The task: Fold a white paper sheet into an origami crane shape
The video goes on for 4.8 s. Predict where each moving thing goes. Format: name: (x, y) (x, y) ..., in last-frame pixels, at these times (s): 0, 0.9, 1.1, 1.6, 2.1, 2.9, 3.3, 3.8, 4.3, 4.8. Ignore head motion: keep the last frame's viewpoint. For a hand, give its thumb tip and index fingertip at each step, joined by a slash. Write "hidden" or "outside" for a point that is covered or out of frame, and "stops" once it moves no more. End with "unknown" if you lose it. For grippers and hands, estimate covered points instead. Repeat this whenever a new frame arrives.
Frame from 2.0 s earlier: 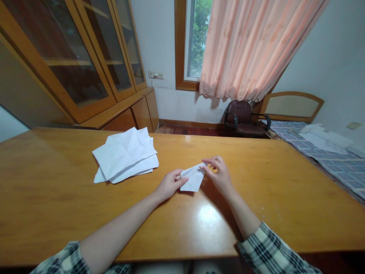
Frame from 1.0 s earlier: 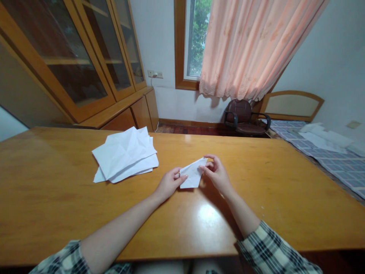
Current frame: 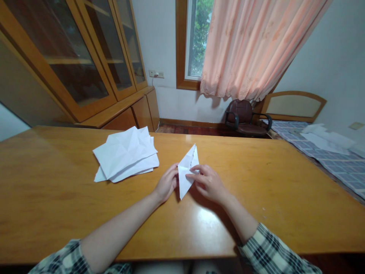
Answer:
folded white origami paper: (188, 170) (188, 172) (188, 172) (189, 172) (190, 174) (183, 164) (185, 167) (191, 179) (192, 179) (191, 173)
left hand: (182, 170)/(185, 166) (186, 171)/(185, 168) (187, 172)/(186, 168) (187, 172)/(186, 169) (188, 175)/(187, 169) (185, 173)/(189, 171) (181, 170)/(185, 171) (192, 186)/(193, 173) (187, 186)/(192, 175) (186, 175)/(190, 171)
right hand: (198, 182)/(186, 177) (197, 170)/(199, 177) (197, 170)/(200, 177) (198, 170)/(200, 176) (199, 171)/(198, 172) (186, 185)/(180, 183) (198, 176)/(194, 170) (196, 174)/(192, 161) (197, 174)/(196, 171) (200, 172)/(197, 173)

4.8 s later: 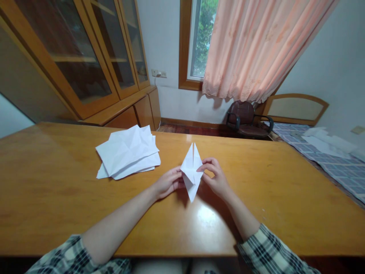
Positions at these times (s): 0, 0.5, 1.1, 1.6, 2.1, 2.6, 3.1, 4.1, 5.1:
folded white origami paper: (192, 172) (192, 172) (188, 173) (191, 188) (194, 180) (191, 174) (190, 171) stops
left hand: (187, 174)/(191, 170) (182, 169)/(187, 170) (186, 169)/(188, 172) (192, 181)/(189, 185) (193, 186)/(191, 184) (191, 178)/(192, 175) (190, 174)/(193, 170) (186, 169)/(187, 173) (185, 169)/(187, 172)
right hand: (201, 172)/(198, 172) (203, 173)/(197, 174) (203, 172)/(197, 172) (199, 170)/(203, 171) (203, 165)/(203, 167) (196, 173)/(198, 179) (199, 173)/(195, 177) (199, 170)/(196, 174) (200, 168)/(198, 171)

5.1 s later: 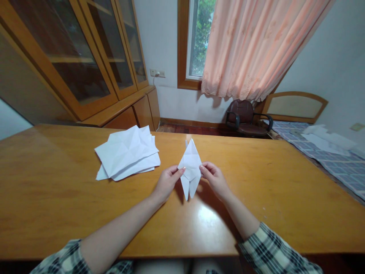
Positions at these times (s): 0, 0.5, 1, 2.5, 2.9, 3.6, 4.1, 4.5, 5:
folded white origami paper: (190, 168) (194, 164) (194, 164) (190, 187) (190, 187) (190, 188) (192, 187) stops
left hand: (185, 169)/(188, 172) (193, 182)/(196, 168) (185, 169)/(177, 155) (191, 184)/(190, 175) (190, 185)/(190, 178) (186, 180)/(189, 181) (186, 189)/(188, 188) (183, 197)/(190, 184) (180, 197)/(189, 185)
right hand: (200, 168)/(198, 171) (195, 173)/(194, 174) (201, 165)/(197, 169) (197, 185)/(194, 179) (194, 184)/(192, 177) (199, 183)/(195, 185) (200, 190)/(195, 187) (201, 194)/(195, 187) (211, 188)/(206, 186)

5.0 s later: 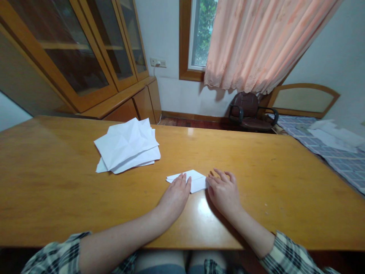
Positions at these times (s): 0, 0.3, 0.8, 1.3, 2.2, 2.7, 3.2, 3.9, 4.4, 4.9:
left hand: (180, 190)/(189, 179) (181, 190)/(189, 180) (183, 189)/(190, 179) (188, 185)/(191, 185) (190, 188)/(189, 188) (191, 183)/(187, 187) (190, 179)/(189, 180) (191, 183)/(189, 182) (190, 183)/(192, 179) (192, 185)/(194, 183)
right hand: (211, 183)/(207, 180) (204, 188)/(194, 179) (201, 191)/(194, 180) (198, 195)/(195, 190) (198, 189)/(196, 188) (199, 184)/(199, 186) (197, 184)/(198, 186) (197, 184)/(200, 183) (204, 184)/(205, 182) (200, 193)/(198, 188)

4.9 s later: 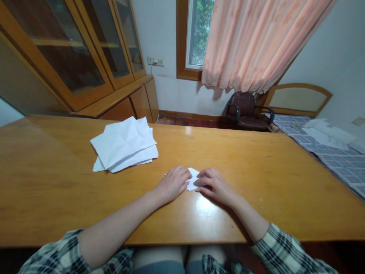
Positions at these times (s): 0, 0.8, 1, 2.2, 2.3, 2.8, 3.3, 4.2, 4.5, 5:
left hand: (189, 182)/(192, 180) (189, 189)/(193, 183) (190, 182)/(193, 180) (187, 175)/(190, 176) (187, 175)/(191, 176) (189, 180)/(189, 181) (188, 186)/(193, 180) (185, 190)/(192, 180) (185, 181)/(192, 173) (189, 180)/(194, 182)
right hand: (198, 191)/(195, 186) (198, 187)/(196, 188) (199, 184)/(195, 181) (201, 176)/(197, 176) (201, 177)/(198, 177) (201, 180)/(197, 181) (204, 182)/(196, 181) (209, 182)/(202, 178) (201, 190)/(196, 181) (200, 184)/(197, 182)

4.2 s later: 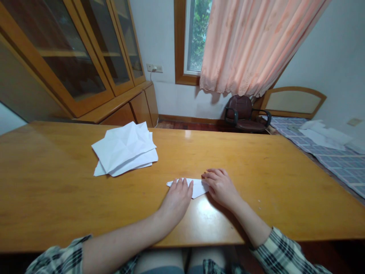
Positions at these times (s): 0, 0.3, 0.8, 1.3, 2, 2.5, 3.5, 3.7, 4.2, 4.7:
folded white origami paper: (195, 187) (192, 179) stops
left hand: (184, 193)/(191, 183) (184, 184)/(191, 175) (188, 182)/(193, 184) (190, 183)/(190, 183) (189, 178)/(186, 179) (188, 177)/(192, 175) (188, 178)/(192, 175) (188, 178)/(193, 175) (188, 178)/(192, 175) (183, 177)/(192, 175)
right hand: (208, 184)/(200, 181) (200, 192)/(195, 183) (199, 186)/(196, 184) (199, 182)/(199, 183) (197, 179)/(200, 181) (198, 179)/(199, 178) (208, 175)/(204, 170) (202, 180)/(197, 171) unknown

